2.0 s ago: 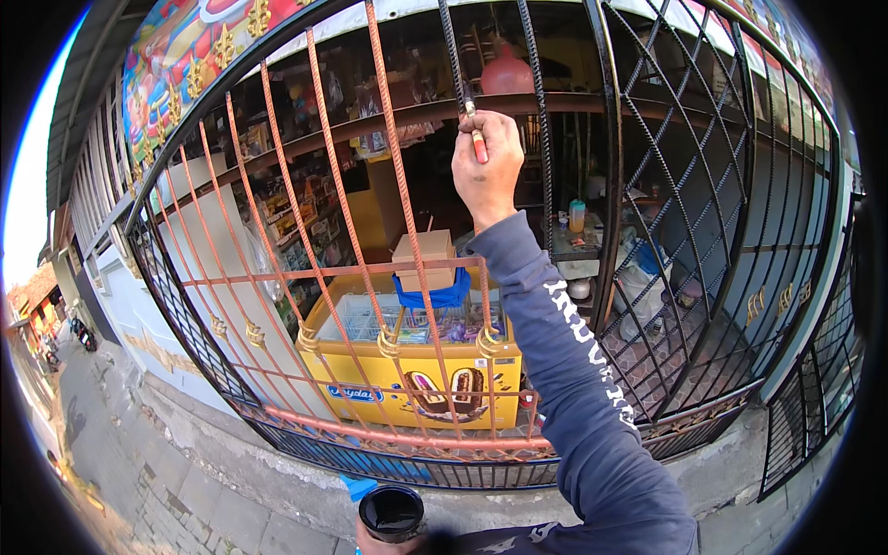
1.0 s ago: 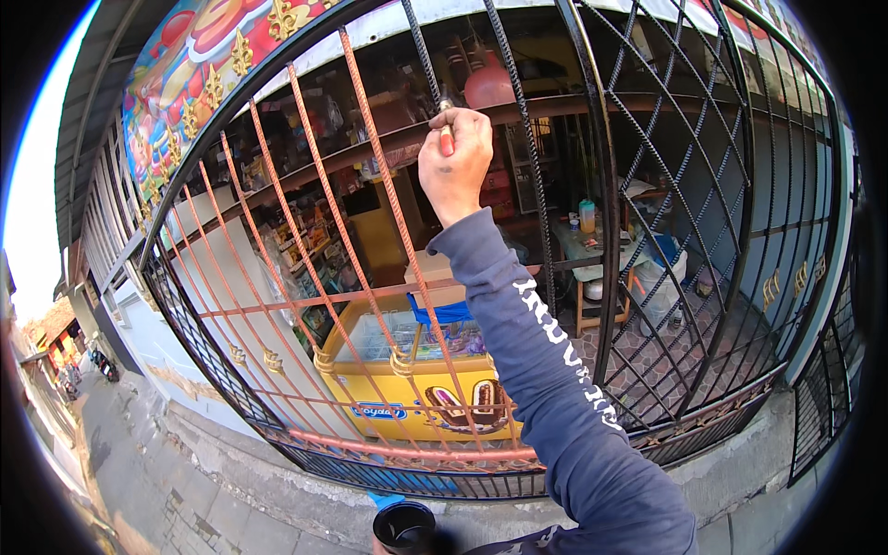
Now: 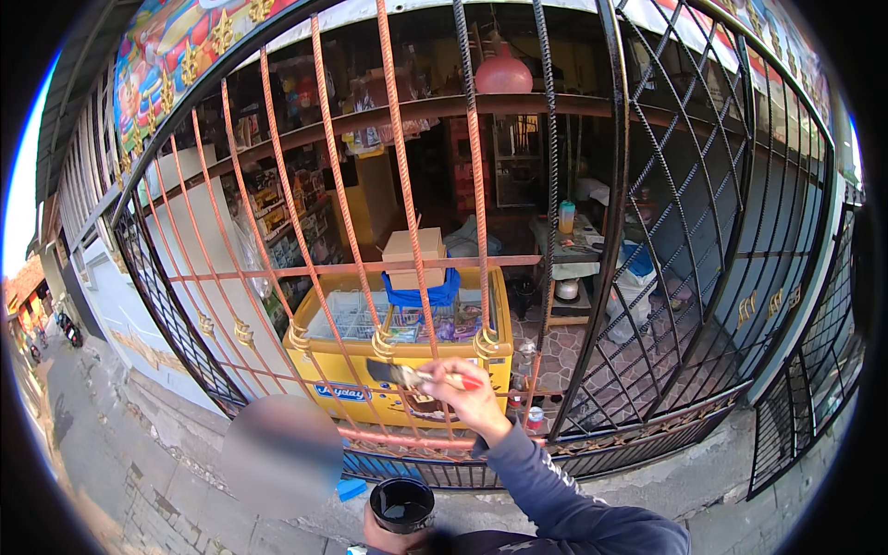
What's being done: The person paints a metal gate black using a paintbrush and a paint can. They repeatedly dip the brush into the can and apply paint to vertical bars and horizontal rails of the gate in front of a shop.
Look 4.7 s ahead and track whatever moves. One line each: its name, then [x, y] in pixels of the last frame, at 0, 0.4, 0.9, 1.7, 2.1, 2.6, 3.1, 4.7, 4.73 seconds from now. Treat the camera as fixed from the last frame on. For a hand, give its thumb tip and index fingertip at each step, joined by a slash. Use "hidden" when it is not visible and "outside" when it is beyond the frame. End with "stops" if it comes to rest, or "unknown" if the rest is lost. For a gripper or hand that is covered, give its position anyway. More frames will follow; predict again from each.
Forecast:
paintbrush with red-tipped wooden handle: [427, 377] [499, 429] [356, 466] [332, 453] [347, 451] [368, 472] [368, 463] [497, 153] [501, 150]
open can of black paint: [401, 509] [398, 477] [363, 474] [339, 474] [346, 479] [357, 481] [361, 481] [363, 497] [363, 498]
left hand: [432, 526]/[390, 490] [414, 506]/[369, 457] [384, 492]/[339, 448] [355, 494]/[309, 456] [361, 498]/[319, 460] [372, 502]/[328, 460] [375, 502]/[335, 460] [389, 515]/[346, 472] [390, 515]/[346, 472]
right hand: [426, 386]/[434, 381] [514, 431]/[519, 424] [358, 476]/[352, 465] [329, 460]/[329, 450] [344, 459]/[344, 450] [380, 482]/[370, 477] [371, 471]/[367, 464] [487, 156]/[491, 145] [492, 156]/[496, 144]

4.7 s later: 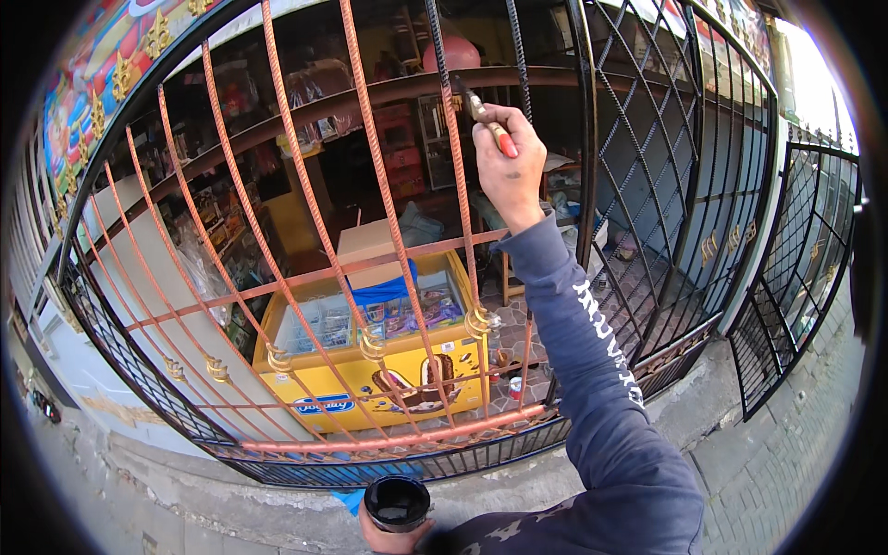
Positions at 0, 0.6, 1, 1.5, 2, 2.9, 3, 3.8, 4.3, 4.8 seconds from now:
paintbrush with red-tipped wooden handle: [484, 118] [464, 111] [446, 131] [471, 127] [474, 153] [472, 154] [493, 152] [470, 167] [479, 187] [491, 198]
open can of black paint: [397, 506] [407, 499] [410, 496] [414, 494] stops
left hand: [429, 515]/[371, 485] [439, 505]/[387, 480] [441, 504]/[391, 479] [446, 502]/[393, 473] stops
right hand: [475, 124]/[478, 112] [444, 135]/[447, 123] [443, 144]/[444, 132] [472, 133]/[474, 125] [471, 161]/[471, 153] [479, 159]/[478, 151] [484, 159]/[485, 152] [471, 177]/[473, 168] [480, 196]/[482, 187] [487, 206]/[490, 198]

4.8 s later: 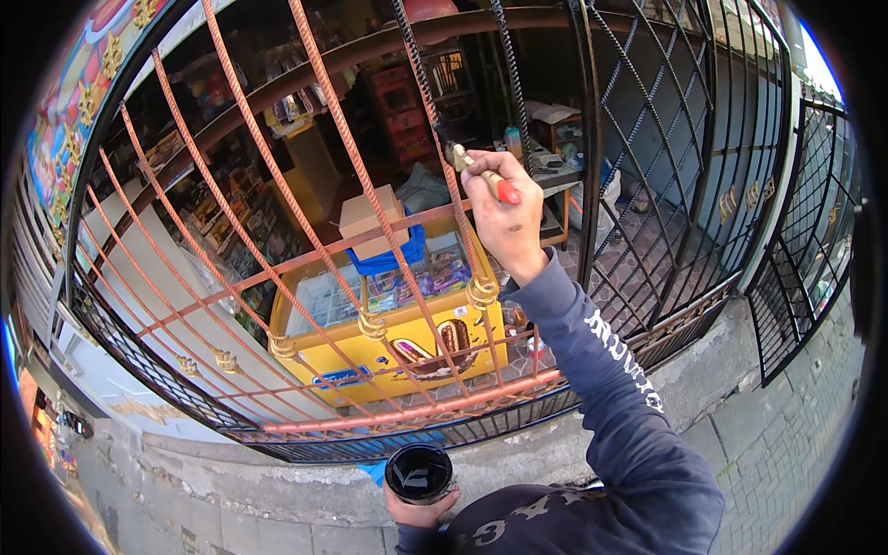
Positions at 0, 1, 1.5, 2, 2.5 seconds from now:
paintbrush with red-tipped wooden handle: [475, 166] [490, 170] [478, 185] [447, 97] [392, 26]
right hand: [471, 176]/[473, 167] [479, 183]/[481, 179] [479, 188]/[481, 183] [440, 103]/[445, 92] [377, 26]/[393, 7]

